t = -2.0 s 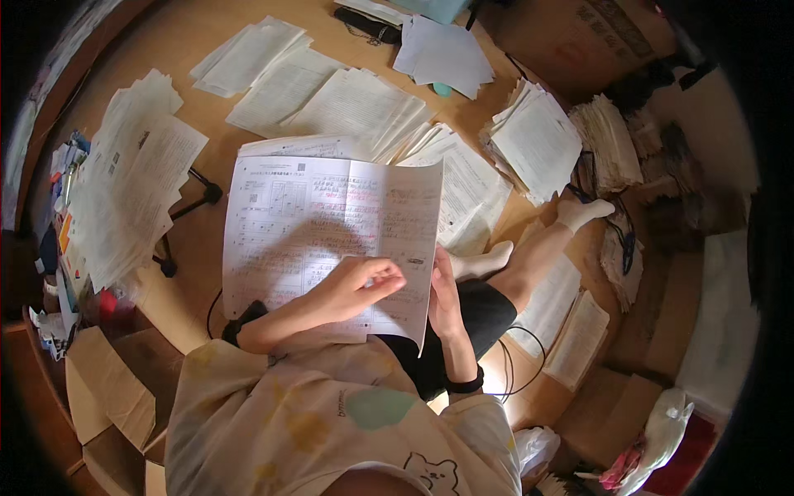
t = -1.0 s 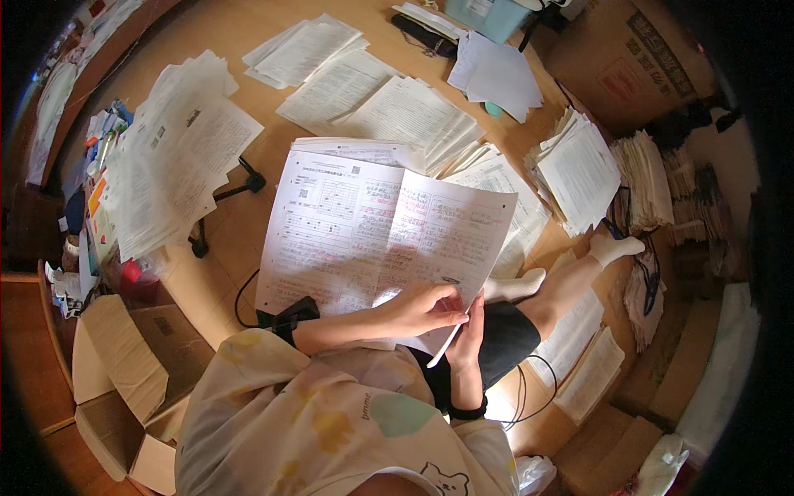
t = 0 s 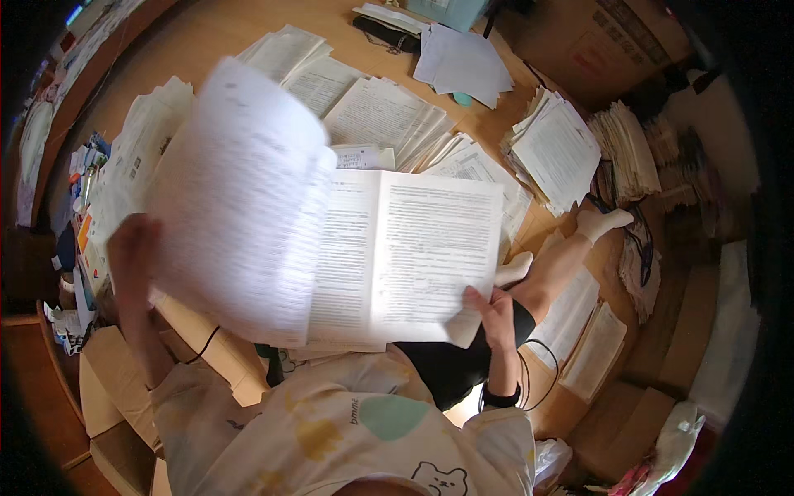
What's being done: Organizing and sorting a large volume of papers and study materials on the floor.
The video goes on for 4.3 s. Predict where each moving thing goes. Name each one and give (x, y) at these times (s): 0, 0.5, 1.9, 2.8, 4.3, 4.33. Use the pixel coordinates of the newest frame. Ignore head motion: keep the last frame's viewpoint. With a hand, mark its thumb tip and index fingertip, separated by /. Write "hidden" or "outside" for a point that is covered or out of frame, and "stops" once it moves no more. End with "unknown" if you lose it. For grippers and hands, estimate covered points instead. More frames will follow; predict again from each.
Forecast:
white answer sheet with red marks: (242, 211) (205, 203) (242, 207) (314, 234) (302, 230) (302, 231)
folded exam paper with illustration: (397, 258) (405, 254) (472, 285) (471, 300) stops
left hand: (155, 224)/(156, 228) (92, 228)/(97, 227) (115, 196)/(115, 200) (412, 219)/(404, 208) (383, 167)/(393, 155) (388, 166)/(398, 152)
right hand: (470, 290)/(466, 292) (508, 290)/(502, 292) (561, 308)/(559, 307) (432, 231)/(431, 233) (491, 229)/(486, 231) (491, 228)/(486, 230)

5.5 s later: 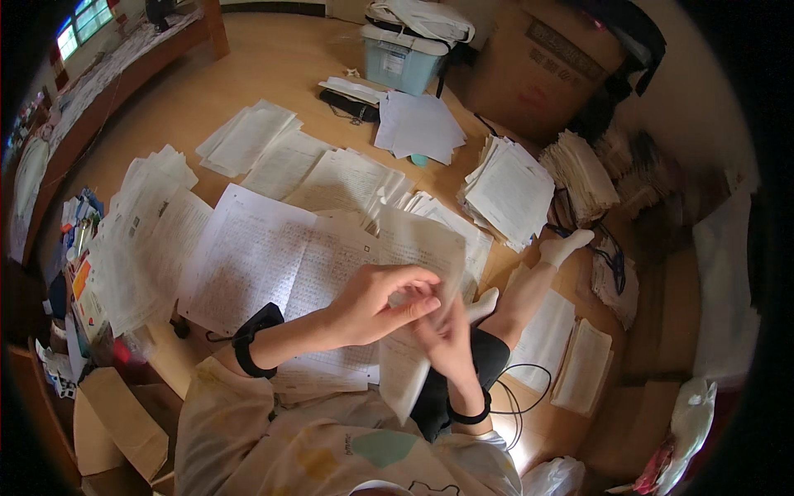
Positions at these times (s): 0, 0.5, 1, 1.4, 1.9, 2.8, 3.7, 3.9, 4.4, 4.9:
white answer sheet with red marks: (292, 279) (292, 279) (292, 279) (292, 279) (292, 279) (363, 295) (353, 293) (475, 220) (510, 188) (510, 188)
folded exam paper with illustration: (419, 291) (507, 299) (411, 290) (377, 293) (315, 288) (163, 234) (210, 229) (227, 216) (276, 213) (348, 193)
left hand: (433, 301)/(432, 282) (407, 214)/(416, 195) (335, 230)/(340, 223) (304, 232)/(303, 232) (277, 237)/(288, 242) (123, 258)/(109, 243) (160, 243)/(143, 230) (177, 228)/(155, 216) (218, 240)/(198, 224) (309, 197)/(301, 172)
right hand: (411, 315)/(427, 274) (588, 284)/(582, 273) (521, 294)/(513, 297) (486, 292)/(481, 300) (329, 294)/(328, 277) (454, 293)/(443, 290) (417, 312)/(417, 310) (521, 242)/(517, 243) (534, 225)/(538, 225) (400, 215)/(397, 212)

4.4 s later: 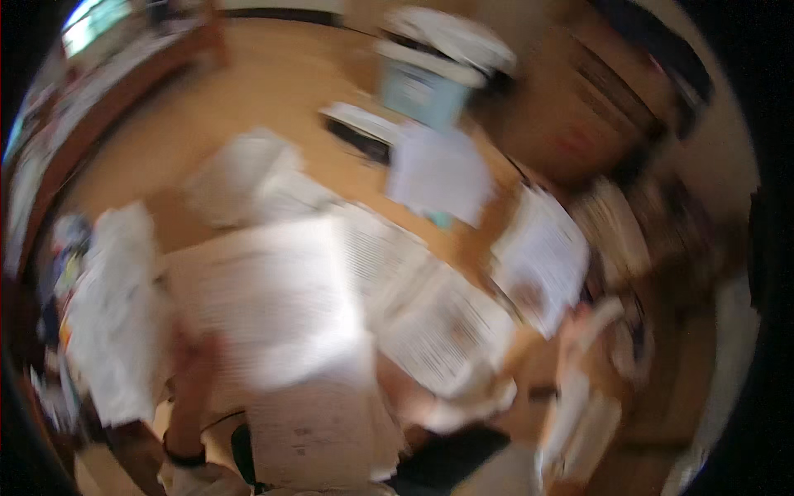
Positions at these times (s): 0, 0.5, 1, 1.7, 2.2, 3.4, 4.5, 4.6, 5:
folded exam paper with illustration: (267, 304) (329, 312) (372, 231) (295, 153) (279, 162) (251, 185) (226, 214) stops
white answer sheet with barcode: (310, 428) (310, 428) (310, 428) (310, 428) (310, 428) (310, 428) (328, 395) (330, 395) (330, 402)
left hand: (200, 337)/(176, 314) (302, 314)/(294, 270) (350, 291)/(358, 283) (281, 187)/(281, 194) (261, 204)/(264, 208) (251, 224)/(227, 218) (258, 410)/(248, 397) (264, 413)/(253, 401) (263, 408)/(250, 394)
right hand: (563, 307)/(567, 306) (418, 324)/(415, 316) (433, 279)/(429, 266) (338, 394)/(326, 372) (336, 396)/(322, 375) (331, 406)/(319, 381) (378, 386)/(388, 380) (382, 385)/(390, 381) (387, 394)/(397, 402)

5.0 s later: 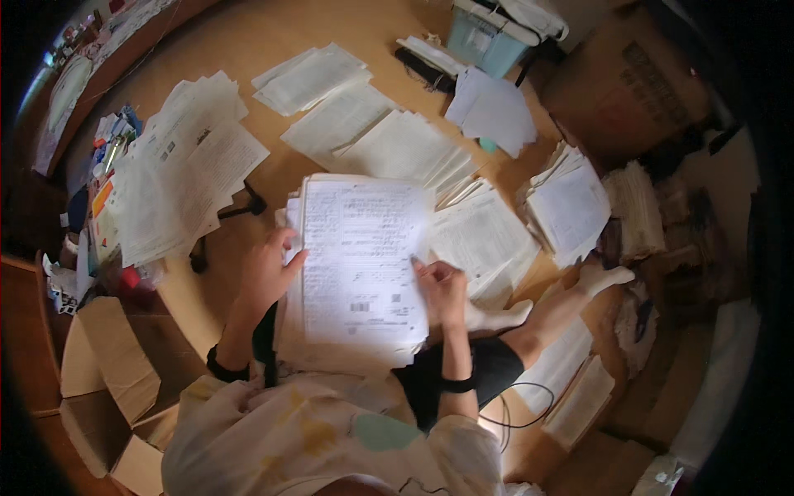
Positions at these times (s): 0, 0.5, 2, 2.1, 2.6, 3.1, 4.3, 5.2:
white answer sheet with barcode: (363, 263) (360, 257) (324, 268) (320, 267) (388, 262) (439, 257) (433, 238) (433, 238)
printed question sheet with pen marks: hidden hidden hidden hidden (308, 271) (330, 267) (432, 286) (480, 292)
left hand: (299, 257)/(290, 241) (321, 242)/(319, 231) (283, 252)/(307, 248) (277, 249)/(303, 243) (269, 238)/(295, 238) (270, 234)/(289, 234) (289, 237)/(281, 224) (270, 235)/(269, 240)
right hand: (418, 266)/(423, 279) (420, 270)/(422, 277) (333, 279)/(332, 283) (328, 277)/(327, 285) (424, 259)/(412, 275) (491, 286)/(498, 264) (485, 290)/(486, 288) (519, 315)/(512, 313)

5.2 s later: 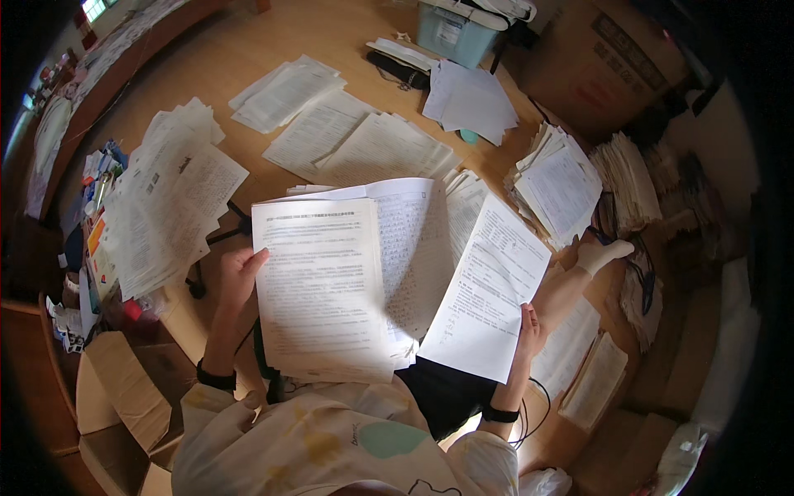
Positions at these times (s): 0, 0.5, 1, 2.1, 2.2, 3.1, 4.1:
printed question sheet with pen marks: (486, 288) (466, 299) (487, 303) (509, 316) (508, 308) (479, 285) (479, 285)
printed sheet with bold heading: (320, 288) (321, 254) hidden (310, 290) (319, 288) (334, 279) (420, 316)
left hand: (267, 253)/(268, 258) (239, 249)/(231, 249) unknown
right hand: (528, 306)/(521, 305) (486, 303)/(482, 302) (497, 304)/(491, 305) (529, 338)/(525, 334) (528, 336)/(525, 334) (520, 322)/(530, 310) (386, 372)/(406, 328)

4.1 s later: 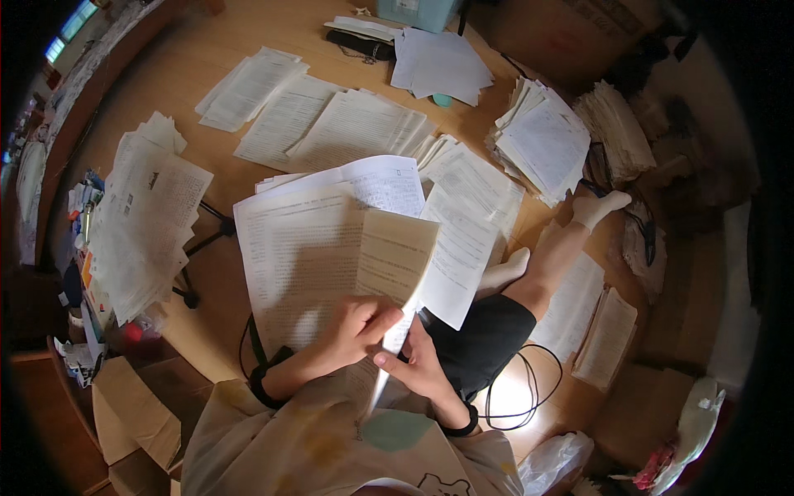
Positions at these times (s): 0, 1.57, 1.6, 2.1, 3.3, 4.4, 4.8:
printed sheet with bold heading: (399, 291) (401, 294) (403, 294) (379, 293) (401, 285) (364, 291) (364, 291)
printed text sheet: hidden (330, 299) (316, 299) (295, 288) (138, 260) (215, 258) (319, 286)
left hand: (396, 312)/(388, 317) (324, 298)/(323, 298) (307, 294)/(306, 293) (262, 277)/(264, 266) (147, 272)/(162, 244) (195, 255)/(199, 245) (268, 283)/(259, 262)
right hand: (373, 355)/(388, 306) (411, 304)/(394, 303) (426, 303)/(409, 303) (409, 307)/(405, 306) (442, 302)/(418, 297) (668, 424)/outside (645, 459)/outside

